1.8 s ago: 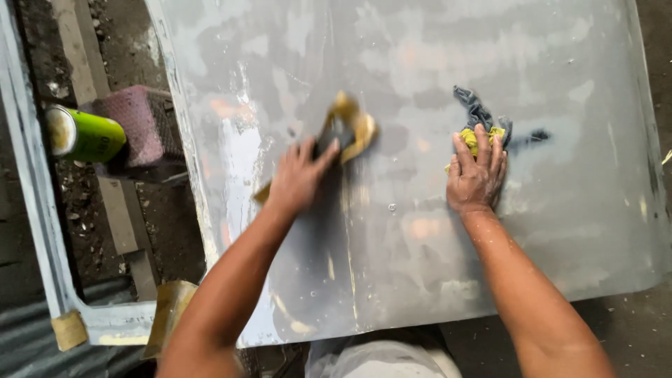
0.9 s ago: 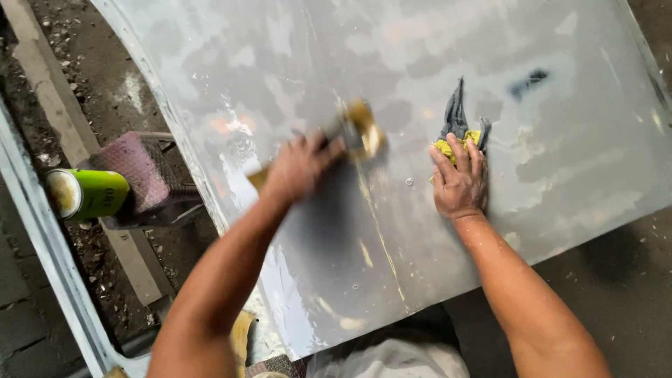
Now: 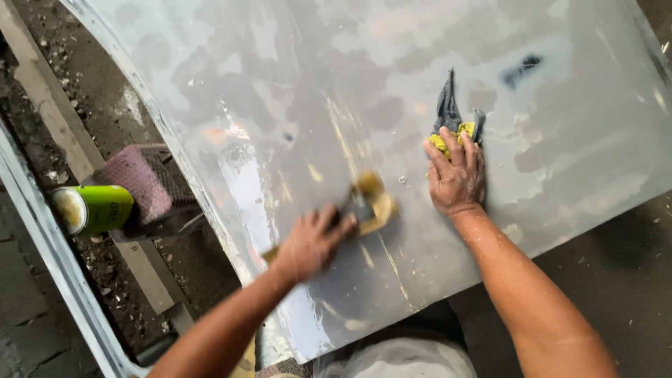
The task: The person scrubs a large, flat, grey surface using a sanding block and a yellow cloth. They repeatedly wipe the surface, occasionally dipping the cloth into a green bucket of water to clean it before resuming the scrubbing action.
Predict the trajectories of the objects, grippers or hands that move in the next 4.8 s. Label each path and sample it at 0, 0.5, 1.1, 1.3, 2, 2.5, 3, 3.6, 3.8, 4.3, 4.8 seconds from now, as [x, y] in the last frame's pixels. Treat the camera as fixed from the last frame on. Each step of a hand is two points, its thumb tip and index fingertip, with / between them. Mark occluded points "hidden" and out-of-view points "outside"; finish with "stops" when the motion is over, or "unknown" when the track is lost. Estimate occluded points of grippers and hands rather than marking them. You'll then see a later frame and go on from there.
yellow-backed sandpaper sheet: [341, 223] [336, 212] [340, 226] [325, 169] [293, 163] [303, 179] [334, 195] [385, 166] [384, 164] [381, 162] [371, 150]
dark rectangular sanding block: [341, 222] [334, 208] [342, 223] [323, 164] [291, 167] [303, 189] [327, 202] [286, 218] stops
left hand: [324, 233]/[354, 203] [321, 229]/[354, 205] [335, 248]/[362, 224] [310, 184]/[339, 156] [302, 183]/[296, 150] [309, 216]/[281, 192] [348, 225]/[304, 195] [319, 214]/[281, 191] [326, 205]/[297, 181] [327, 208]/[302, 187] [328, 210]/[302, 188]
right hand: [432, 167]/[425, 145] [431, 167]/[426, 146] [431, 166]/[426, 145] [430, 165]/[424, 145] [429, 165]/[424, 145] [313, 198]/[330, 181] [355, 194]/[356, 179] [359, 221]/[368, 175] [379, 246]/[383, 202] [369, 173]/[361, 152] [358, 167]/[348, 144]

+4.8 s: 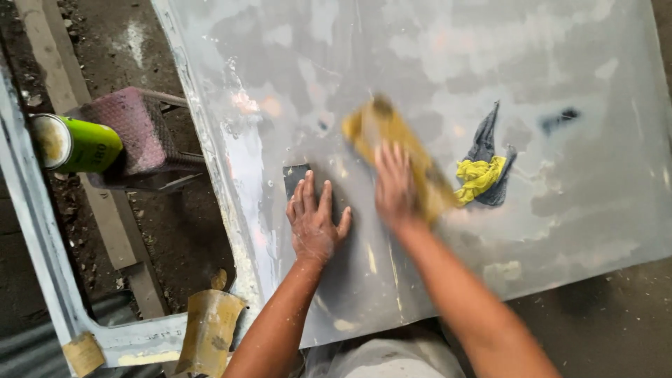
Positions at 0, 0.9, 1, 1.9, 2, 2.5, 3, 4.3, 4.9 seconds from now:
yellow-backed sandpaper sheet: [401, 162] [398, 135] [406, 185] [397, 148] [398, 164] [400, 148] [408, 178] [408, 129] [421, 213]
right hand: [384, 174]/[380, 149] [381, 143]/[382, 123] [388, 200]/[384, 180] [380, 151]/[376, 124] [385, 171]/[376, 142] [384, 149]/[380, 124] [387, 182]/[388, 154] [389, 137]/[381, 104] [400, 225]/[391, 198]

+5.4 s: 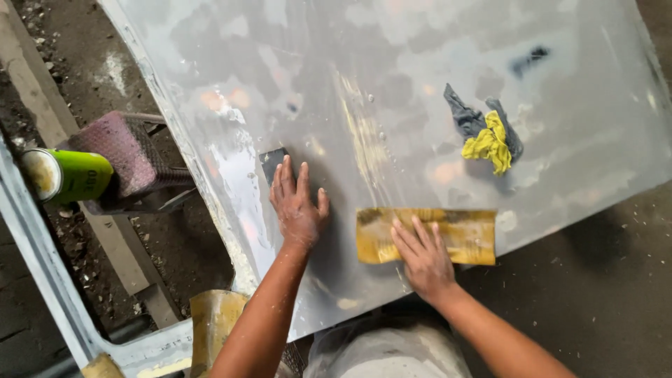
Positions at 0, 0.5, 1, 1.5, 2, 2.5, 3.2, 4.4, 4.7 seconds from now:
yellow-backed sandpaper sheet: [426, 236] [432, 241] [406, 187] [409, 200] [425, 233] [420, 211] [405, 173] [410, 172] [370, 71]
left hand: [318, 192]/[302, 164] [348, 268]/[332, 242] [364, 279]/[345, 250] [359, 278]/[346, 249] [359, 279]/[346, 249] [361, 246]/[347, 216] stops
right hand: [411, 257]/[394, 230] [418, 260]/[399, 234] [382, 201]/[373, 176] [389, 209]/[379, 185] [400, 246]/[394, 221] [397, 230]/[387, 203] [384, 188]/[372, 161] [397, 202]/[380, 174] [348, 101]/[338, 73]

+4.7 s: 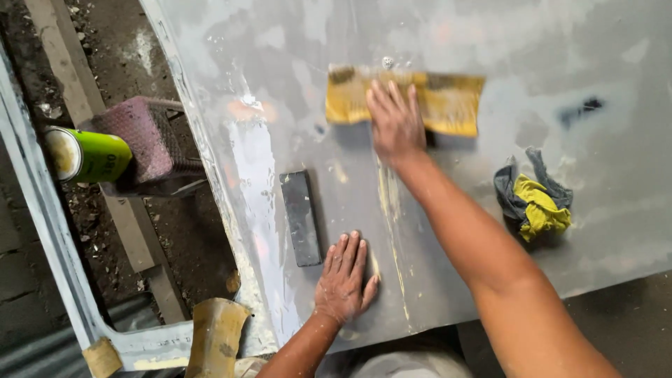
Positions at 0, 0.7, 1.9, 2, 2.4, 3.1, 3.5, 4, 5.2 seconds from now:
yellow-backed sandpaper sheet: [405, 101] [414, 99] [512, 177] [532, 171] [522, 176] [347, 135] [362, 217] [360, 212] [375, 318]
left hand: [374, 278]/[360, 242] [374, 278]/[361, 242] [403, 142]/[382, 96] [409, 176]/[389, 127] [412, 295]/[405, 250] [348, 161]/[348, 125] [382, 228]/[382, 198] [385, 219]/[379, 186] [399, 330]/[396, 300]
right hand: [377, 128]/[371, 98] [391, 125]/[384, 93] [506, 206]/[495, 196] [525, 195]/[517, 178] [522, 203]/[516, 180] [412, 199]/[427, 170] [414, 196]/[422, 168] [415, 198]/[420, 170] [423, 225]/[419, 199]

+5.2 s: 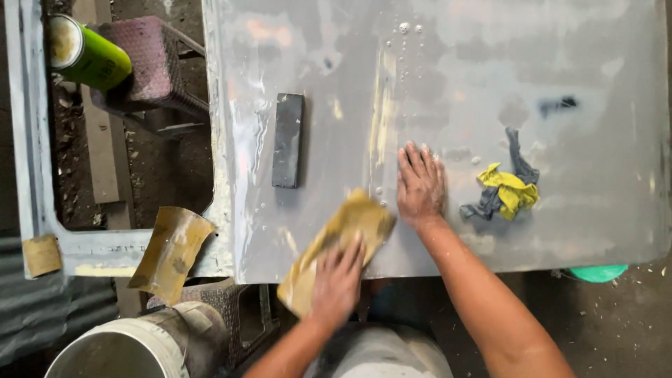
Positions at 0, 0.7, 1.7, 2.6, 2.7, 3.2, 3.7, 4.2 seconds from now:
yellow-backed sandpaper sheet: [336, 253] [327, 274] [324, 273] [319, 214] [322, 194] [332, 55] [398, 96] [403, 170]
yellow and grey cloth: [507, 187] [507, 187] [507, 187] [507, 187] [507, 187] [507, 187] [502, 183] [516, 114]
left hand: [356, 270]/[360, 240] [338, 296]/[355, 269] [333, 299]/[349, 273] [330, 228]/[326, 203] [332, 210]/[328, 183] [345, 66]/[340, 39] [406, 107]/[424, 79] [413, 197]/[434, 172]
right hand: [401, 177]/[402, 151] [419, 206]/[416, 183] [421, 209]/[417, 185] [358, 156]/[377, 118] [356, 122]/[377, 83] [350, 140]/[355, 98] [472, 186]/[496, 153] [490, 125]/[507, 99]

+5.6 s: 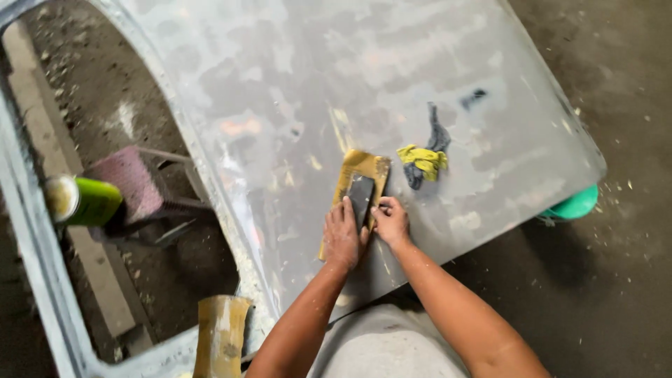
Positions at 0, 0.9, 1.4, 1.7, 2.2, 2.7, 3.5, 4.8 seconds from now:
yellow-backed sandpaper sheet: [355, 202] [365, 204] [397, 184] [439, 161] [484, 129] [471, 119] [358, 86] [371, 127]
dark rectangular sanding block: [357, 205] [368, 207] [401, 188] [447, 165] [495, 128] [481, 114] [362, 88] [378, 125]
yellow and grey cloth: [425, 158] [425, 158] [425, 158] [416, 159] [441, 180] [348, 77] [289, 130] [293, 118]
left hand: [365, 231]/[344, 198] [366, 222]/[353, 203] [390, 210]/[384, 190] [426, 190]/[425, 172] [454, 209]/[461, 188] [363, 85]/[354, 69] [302, 135]/[290, 122] [307, 119]/[294, 107]
right hand: [372, 208]/[377, 204] [374, 209]/[382, 199] [394, 211]/[414, 174] [436, 185]/[458, 154] [479, 148]/[493, 120] [470, 138]/[472, 115] [354, 105]/[351, 80] [373, 147]/[365, 119]

